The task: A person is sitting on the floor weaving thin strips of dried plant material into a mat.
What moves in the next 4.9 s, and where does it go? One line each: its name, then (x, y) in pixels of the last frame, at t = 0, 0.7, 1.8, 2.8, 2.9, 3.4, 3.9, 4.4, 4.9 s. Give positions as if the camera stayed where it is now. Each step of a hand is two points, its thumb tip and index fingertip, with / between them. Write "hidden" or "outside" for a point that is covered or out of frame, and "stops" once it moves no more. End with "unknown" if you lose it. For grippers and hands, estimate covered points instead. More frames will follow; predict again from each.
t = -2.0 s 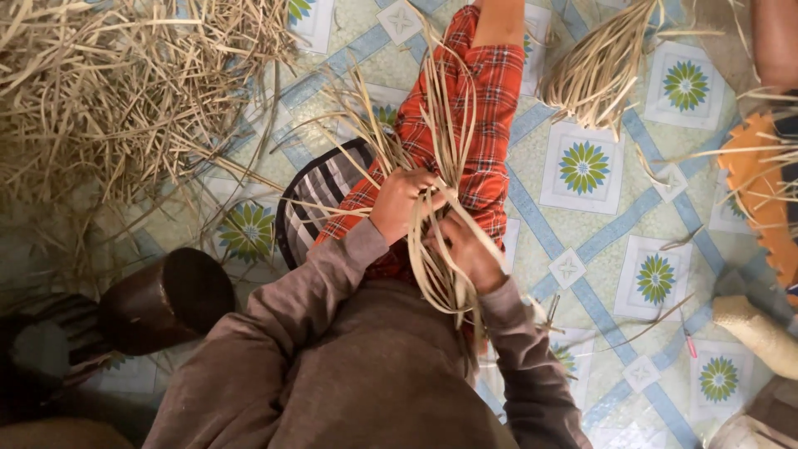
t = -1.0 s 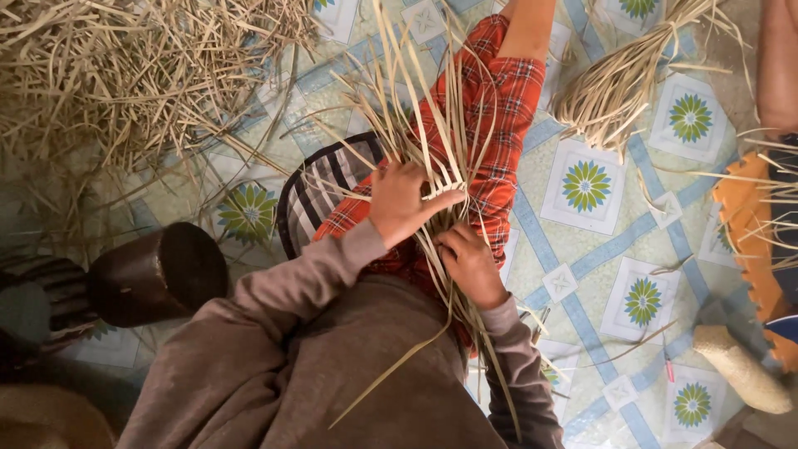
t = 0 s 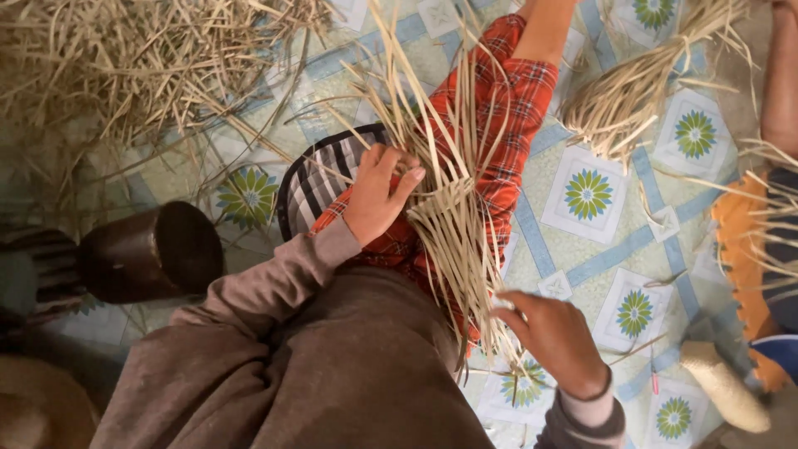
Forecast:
left hand: (422, 171)/(413, 166) (411, 210)/(404, 211) (410, 210)/(413, 201) (407, 204)/(410, 202) (408, 204)/(412, 200) (411, 205)/(413, 200) (410, 203)/(415, 199) (415, 203)/(416, 199) (419, 209)/(422, 206)
right hand: (493, 313)/(496, 294) (432, 206)/(427, 197) (419, 209)/(426, 203) (423, 225)/(422, 219) (421, 230)/(420, 224) (429, 214)/(433, 211) (429, 216)/(431, 214) (424, 205)/(424, 205) (429, 193)/(430, 190)

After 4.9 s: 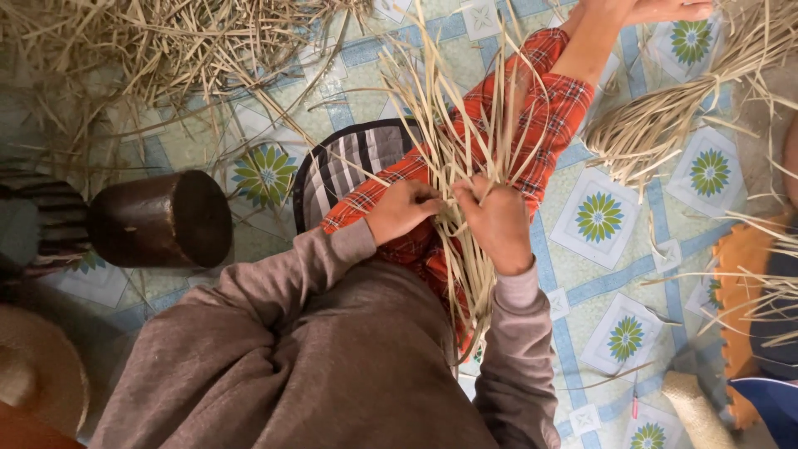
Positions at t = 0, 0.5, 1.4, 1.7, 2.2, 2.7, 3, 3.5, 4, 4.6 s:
right hand: (457, 193)/(457, 190) (453, 194)/(461, 186) (449, 215)/(456, 214) (471, 228)/(474, 226) (461, 215)/(464, 216) (468, 199)/(472, 176) (453, 190)/(465, 187) (446, 215)/(462, 204) (459, 217)/(484, 233) (467, 197)/(460, 201)

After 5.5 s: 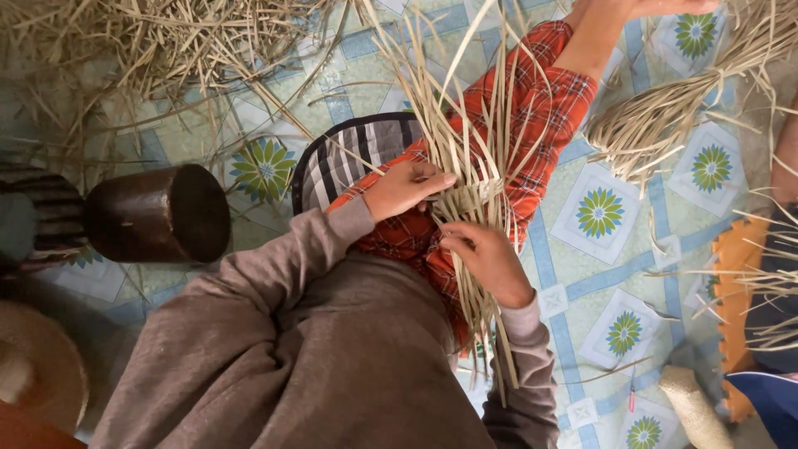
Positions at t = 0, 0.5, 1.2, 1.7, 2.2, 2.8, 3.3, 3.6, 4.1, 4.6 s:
left hand: (447, 180)/(439, 195) (433, 196)/(437, 191) (438, 198)/(439, 195) (435, 200)/(437, 200) (438, 204)/(439, 200) (437, 206)/(440, 201) (443, 203)/(439, 202) (433, 192)/(431, 191) stops
right hand: (445, 240)/(439, 223) (447, 210)/(443, 199) (450, 203)/(461, 197) (457, 210)/(454, 204) (445, 218)/(454, 221) (441, 211)/(442, 221) (452, 190)/(445, 192) (569, 175)/(538, 167) (421, 205)/(418, 204) (441, 205)/(445, 200)

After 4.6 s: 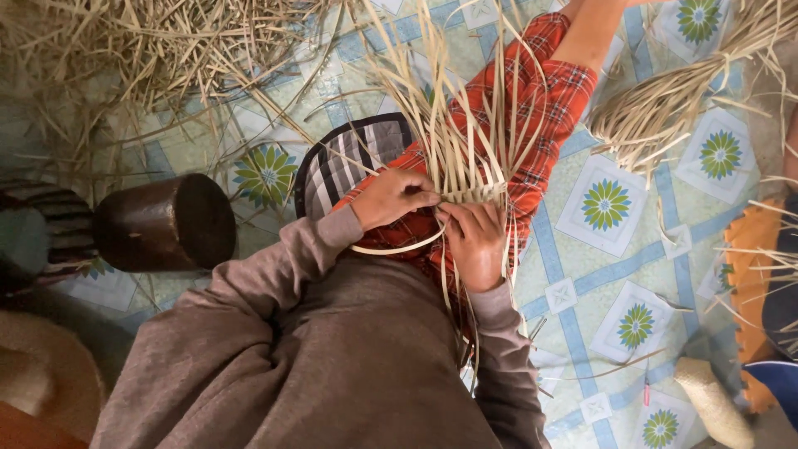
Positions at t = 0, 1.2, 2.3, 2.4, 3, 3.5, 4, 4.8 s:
partly woven straw mat: (471, 195) (475, 194) (471, 191) (484, 194) (482, 209) (494, 202) (481, 202) (480, 193)
left hand: (433, 198)/(437, 196) (435, 204)/(429, 199) (400, 114)/(408, 120) (389, 113)/(390, 92) (462, 214)/(451, 200) (475, 196)/(472, 171) (468, 133)/(472, 153) (435, 101)/(407, 105)
right hand: (442, 211)/(445, 206) (430, 243)/(515, 175) (468, 234)/(502, 191) (466, 216)/(511, 195) (466, 233)/(469, 218) (481, 232)/(526, 196) (508, 236)/(485, 200) (474, 236)/(521, 202)

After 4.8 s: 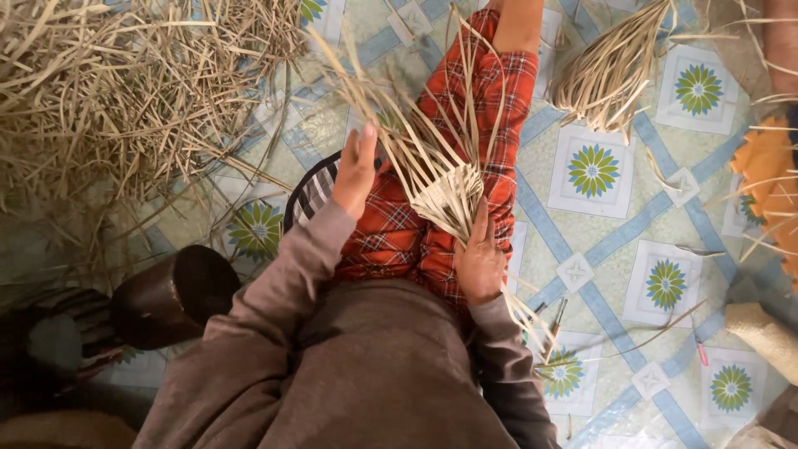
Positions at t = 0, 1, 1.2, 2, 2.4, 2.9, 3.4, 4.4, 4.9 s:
partly woven straw mat: (448, 196) (448, 195) (447, 195) (450, 197) (448, 199) (450, 195) (468, 191) (424, 200) (452, 193)
left hand: (372, 126)/(356, 131) (417, 199)/(411, 208) (414, 193)/(411, 209) (425, 202)/(411, 210) (423, 196)/(409, 198) (453, 170)/(454, 166) (455, 178)/(445, 178) (419, 189)/(404, 178) (435, 175)/(426, 169)
right hand: (456, 237)/(487, 195) (455, 238)/(482, 200) (456, 235)/(484, 197) (455, 239)/(482, 203) (454, 239)/(481, 203) (453, 239)/(479, 205) (522, 221)/(534, 187) (444, 283)/(498, 241) (624, 379)/(640, 366)

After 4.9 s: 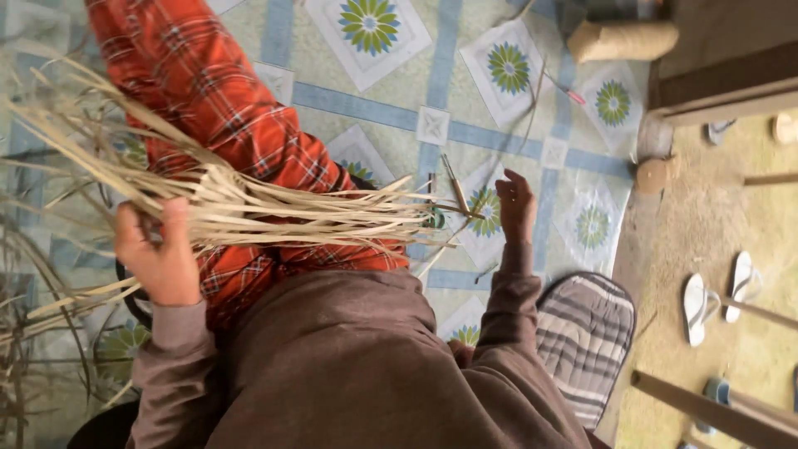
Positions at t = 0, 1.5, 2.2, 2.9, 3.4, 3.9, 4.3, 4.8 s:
single dried straw strip: hidden (255, 208) (322, 205) (275, 182) (269, 183) (189, 238) (292, 250) (271, 256)
left hand: (179, 202)/(165, 205) (106, 274)/(97, 262) (310, 231)/(316, 247) (116, 247)/(133, 250) (109, 254)/(117, 246) (194, 246)/(197, 239) (293, 266)/(287, 246) (254, 258)/(265, 254)
right hand: (504, 190)/(506, 170) (396, 171)/(392, 168) (322, 217)/(314, 244) (373, 146)/(361, 136) (390, 140)/(377, 129) (395, 147)/(481, 122) (290, 251)/(291, 246) (283, 254)/(289, 255)

